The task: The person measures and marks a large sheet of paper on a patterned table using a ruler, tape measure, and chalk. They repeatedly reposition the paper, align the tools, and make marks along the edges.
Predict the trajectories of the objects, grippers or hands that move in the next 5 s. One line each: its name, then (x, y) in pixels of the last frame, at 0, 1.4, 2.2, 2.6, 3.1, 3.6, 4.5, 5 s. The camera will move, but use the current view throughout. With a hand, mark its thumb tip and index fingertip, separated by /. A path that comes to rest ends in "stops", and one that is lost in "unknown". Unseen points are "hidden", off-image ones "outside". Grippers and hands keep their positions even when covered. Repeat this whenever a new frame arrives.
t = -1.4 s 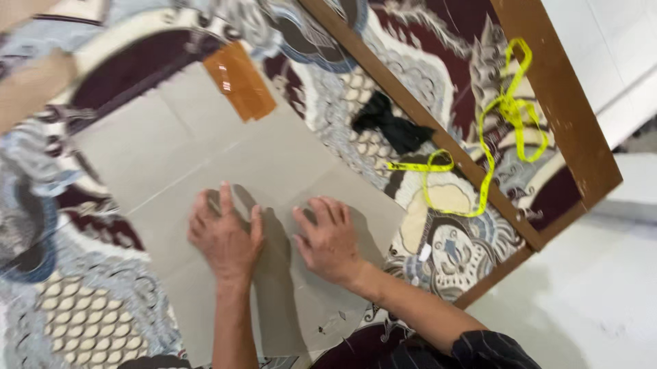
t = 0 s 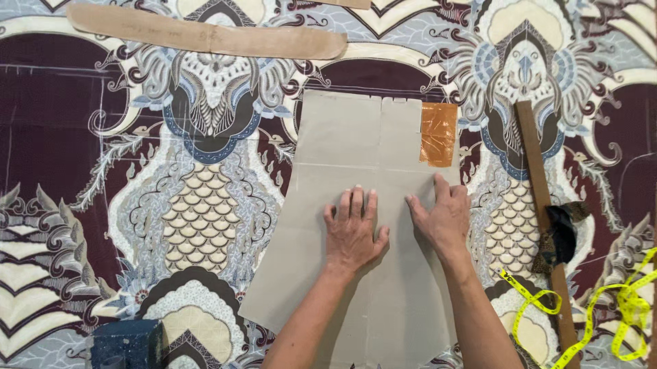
gray paper pattern with orange tape: (368, 231) (399, 232) (409, 232) (401, 207) stops
black cloth rag: (560, 234) (560, 234) (617, 223) (389, 64) (326, 46) (307, 44) (375, 42) (373, 40)
left hand: (385, 230)/(371, 192) (384, 301)/(363, 265) (389, 171)/(377, 150) (395, 134)/(353, 97) (393, 129)/(349, 98) (394, 127)/(349, 95) (396, 128)/(353, 95) (401, 133)/(358, 97)
right hand: (411, 201)/(438, 176) (185, 350)/(161, 335) (605, 228)/(607, 225) (394, 86)/(393, 77) (349, 90)/(341, 80) (325, 76)/(325, 76) (377, 82)/(372, 79) (389, 81)/(385, 79)

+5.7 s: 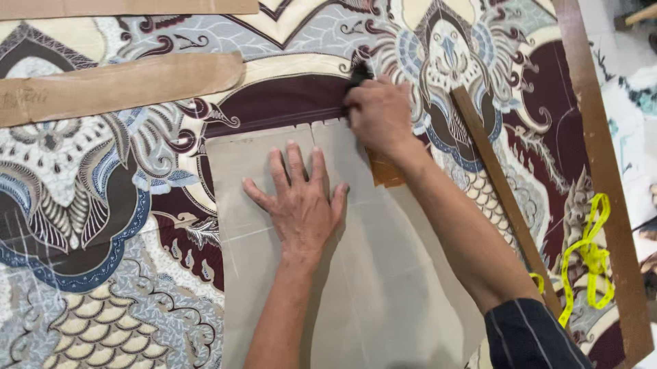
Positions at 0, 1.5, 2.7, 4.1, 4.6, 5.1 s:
gray paper pattern with orange tape: (344, 261) (344, 261) (344, 261) (290, 323) (306, 323) (303, 324)
black cloth rag: (357, 82) (360, 90) (218, 128) (403, 277) (441, 218) (517, 219)
left hand: (339, 188)/(315, 155) (345, 189)/(319, 154) (335, 192)/(309, 154) (289, 311)/(258, 278) (341, 264)/(320, 227) outside
right hand: (343, 110)/(338, 107) (365, 93)/(362, 91) (228, 125)/(223, 124) (419, 271)/(422, 258) (438, 208)/(440, 198) (478, 265)/(491, 263)

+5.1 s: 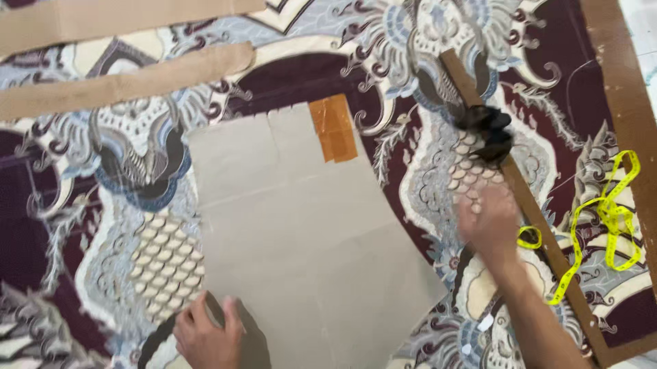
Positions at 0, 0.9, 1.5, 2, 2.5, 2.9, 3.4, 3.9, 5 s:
gray paper pattern with orange tape: (308, 241) (265, 250) (283, 230) (276, 243) (273, 251) (281, 234) (278, 234) (274, 226) (259, 240)
left hand: (233, 301)/(204, 293) (228, 317)/(201, 309) (242, 291)/(221, 279) (251, 297)/(237, 284) (259, 299)/(247, 285) (257, 296)/(245, 281) (256, 299)/(242, 282) (239, 288)/(220, 278) (248, 301)/(236, 286)
right hand: (462, 195)/(475, 194) outside/(318, 351) (316, 363)/(302, 328) (308, 360)/(295, 328) (306, 345)/(291, 328) (306, 358)/(296, 324) (302, 361)/(292, 327) (306, 364)/(291, 317) (303, 350)/(281, 325)

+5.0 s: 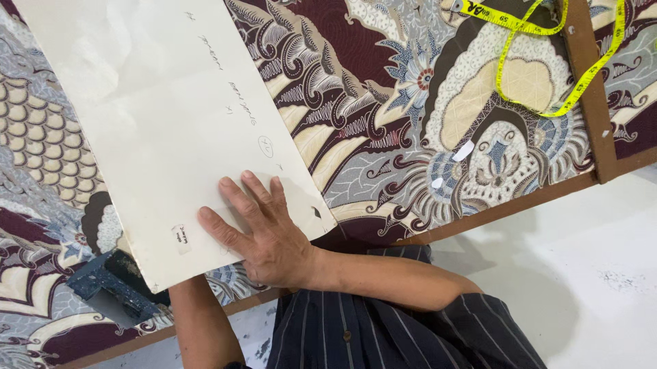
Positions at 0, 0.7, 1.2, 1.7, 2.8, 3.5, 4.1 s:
gray paper pattern with orange tape: (169, 113) (236, 85) (284, 61) (286, 58) (280, 48) (188, 17) outside
left hand: (181, 188)/(169, 172) (194, 168)/(146, 161) (210, 168)/(161, 162) (202, 169)/(148, 162) (203, 213)/(166, 202) (185, 190)/(152, 189) (221, 208)/(193, 199)
right hand: (248, 234)/(201, 216) (349, 224)/(353, 185) (454, 125)/(470, 104) (450, 117)/(468, 96) (344, 36)/(357, 15) (534, 129)/(535, 113) (496, 83)/(494, 60)

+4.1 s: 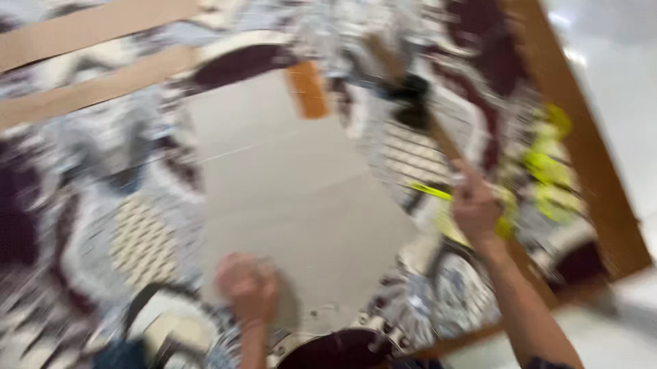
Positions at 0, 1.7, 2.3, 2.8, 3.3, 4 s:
yellow ruler: hidden outside outside (137, 297) (243, 89) (233, 36)
left hand: (266, 263)/(249, 252) outside outside (150, 300)/(151, 272) (181, 181)/(151, 150) (241, 92)/(205, 60)

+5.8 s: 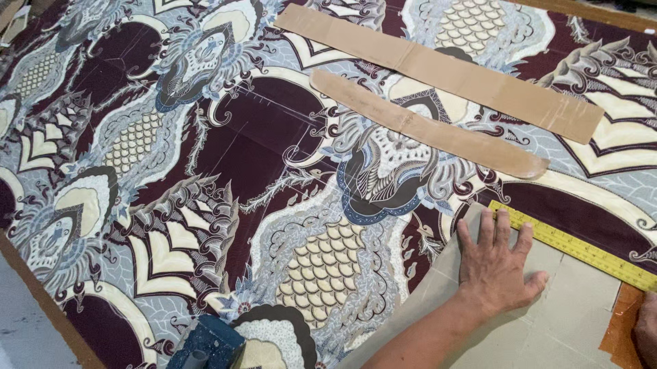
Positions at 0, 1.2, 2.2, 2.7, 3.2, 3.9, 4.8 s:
yellow ruler: (575, 247) (587, 255) (592, 258) (588, 258) (573, 249) (572, 256) (562, 253)
white tailor's chalk: hidden outside outside outside outside (531, 223) (569, 245)
left hand: (542, 277)/(525, 222) (546, 281)/(528, 229) (555, 291)/(546, 241) (549, 289)/(543, 239) (574, 301)/(560, 247) (559, 312)/(540, 270) (572, 309)/(556, 250)
right hand: (640, 297)/(642, 297) outside outside outside outside (542, 236)/(538, 224) (581, 260)/(573, 245)

